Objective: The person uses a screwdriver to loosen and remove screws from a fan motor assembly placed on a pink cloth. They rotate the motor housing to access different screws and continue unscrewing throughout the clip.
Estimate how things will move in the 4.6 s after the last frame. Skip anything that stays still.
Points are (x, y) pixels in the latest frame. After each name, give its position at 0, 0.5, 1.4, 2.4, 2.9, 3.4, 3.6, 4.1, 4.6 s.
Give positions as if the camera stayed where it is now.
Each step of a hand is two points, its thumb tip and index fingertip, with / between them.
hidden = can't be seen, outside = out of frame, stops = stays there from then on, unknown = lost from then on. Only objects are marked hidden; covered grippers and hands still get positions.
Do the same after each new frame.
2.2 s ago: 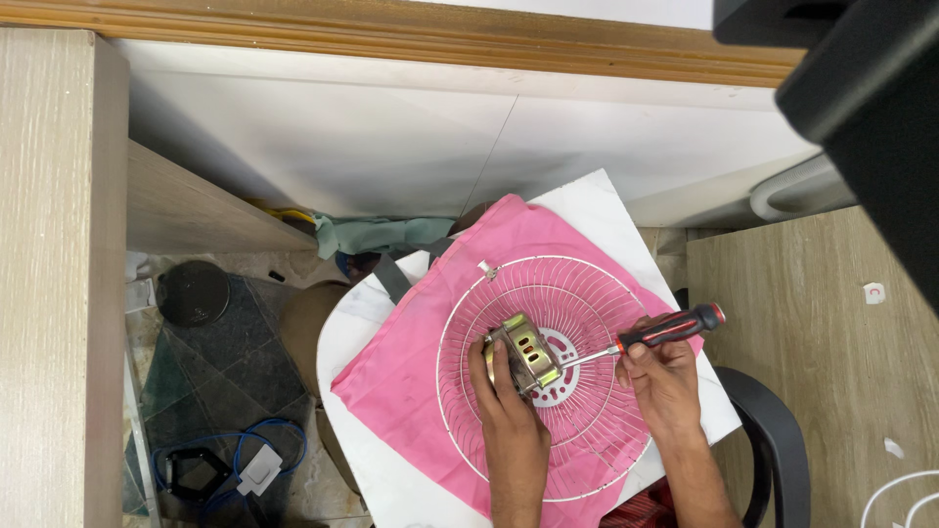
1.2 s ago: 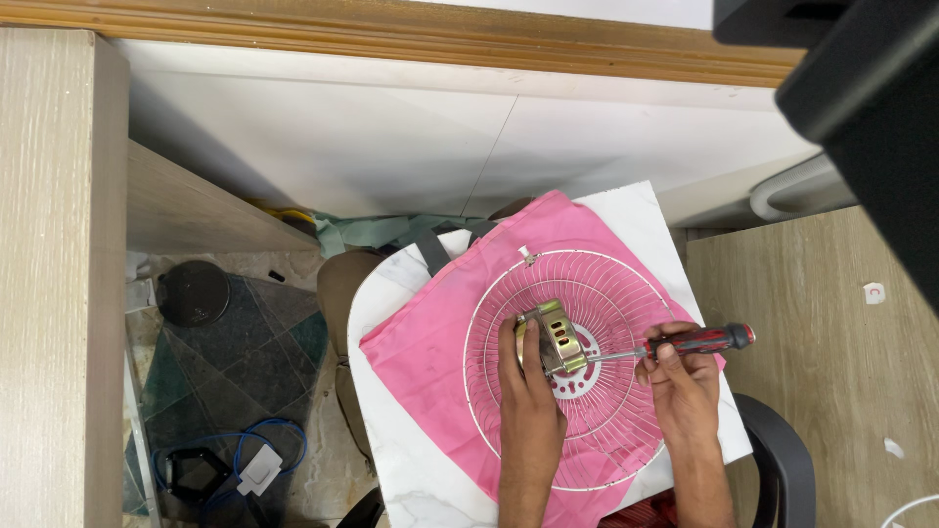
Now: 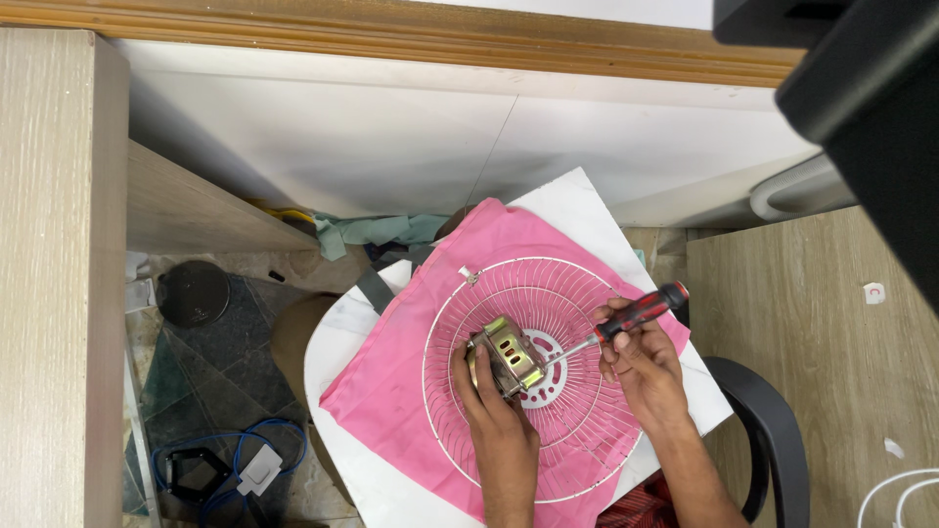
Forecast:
red and black screwdriver: (619, 323) (616, 326) (638, 333) (622, 325) (623, 322) (627, 328) (621, 321) (625, 327) (628, 329)
left hand: (513, 407)/(481, 345) (508, 396)/(474, 347) (516, 403)/(486, 339) (507, 387)/(481, 335) (505, 383)/(478, 330) (506, 389)/(481, 335) (511, 386)/(479, 334) stops

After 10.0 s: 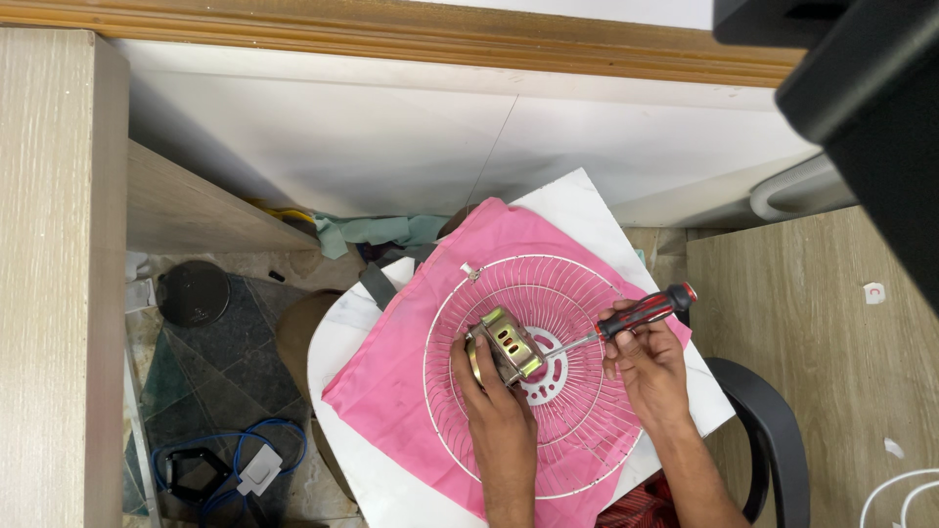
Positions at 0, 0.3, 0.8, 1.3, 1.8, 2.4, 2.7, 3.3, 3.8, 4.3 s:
brass-colored fan motor: (506, 348) (502, 343) (506, 349) (503, 343) (507, 350) (523, 350) (526, 355) (522, 347) (527, 353) (521, 345)
left hand: (513, 385)/(477, 336) (512, 381)/(476, 331) (516, 389)/(479, 338) (512, 382)/(478, 329) (528, 382)/(469, 341) (537, 394)/(500, 333) (528, 387)/(502, 338) (523, 377)/(500, 332) (525, 386)/(502, 338) (519, 374)/(496, 329)
right hand: (622, 334)/(621, 309) (624, 332)/(618, 304) (624, 337)/(622, 311) (617, 324)/(619, 307) (624, 336)/(624, 318) (648, 319)/(634, 308) (649, 328)/(635, 319) (644, 319)/(631, 313) (649, 326)/(634, 320) (641, 317)/(628, 310)

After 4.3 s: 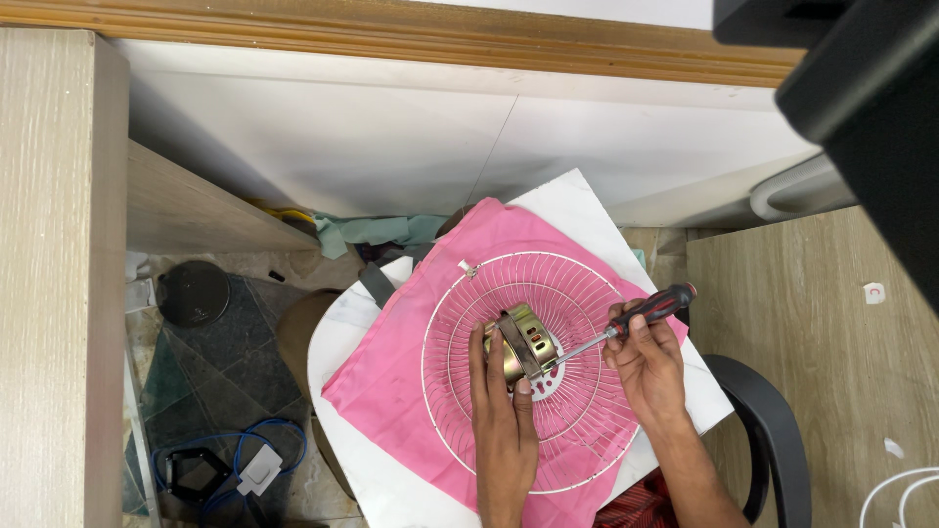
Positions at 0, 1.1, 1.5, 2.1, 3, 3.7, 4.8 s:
red and black screwdriver: (628, 323) (629, 317) (643, 335) (641, 320) (634, 321) (648, 339) (632, 349)
brass-colored fan motor: (521, 346) (525, 348) (533, 363) (529, 351) (531, 352) (526, 356) (500, 366)
left hand: (519, 375)/(496, 330) (531, 373)/(506, 330) (538, 394)/(515, 343) (541, 376)/(506, 340) (525, 375)/(505, 333) (539, 379)/(516, 335) (536, 377)/(469, 373)
right hand: (641, 318)/(628, 311) (638, 325)/(632, 299) (661, 339)/(644, 313) (657, 322)/(645, 304) (645, 327)/(636, 302) (658, 349)/(648, 322) (615, 357)/(624, 333)

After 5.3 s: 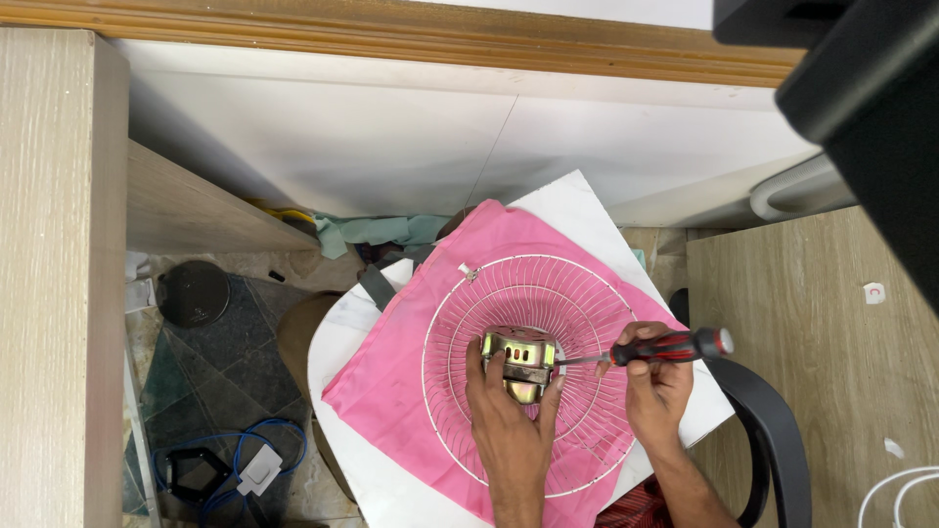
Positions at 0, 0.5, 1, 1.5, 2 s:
red and black screwdriver: (644, 351) (669, 339) (647, 333) (646, 332) (650, 344)
left hand: (561, 380)/(498, 351) (533, 380)/(516, 336) (543, 393)/(515, 336) (534, 399)/(522, 340) (527, 384)/(505, 339)
right hand: (634, 360)/(641, 335) (692, 336)/(674, 321) (664, 327)/(646, 316) (659, 331)/(643, 316) (656, 349)/(654, 326)

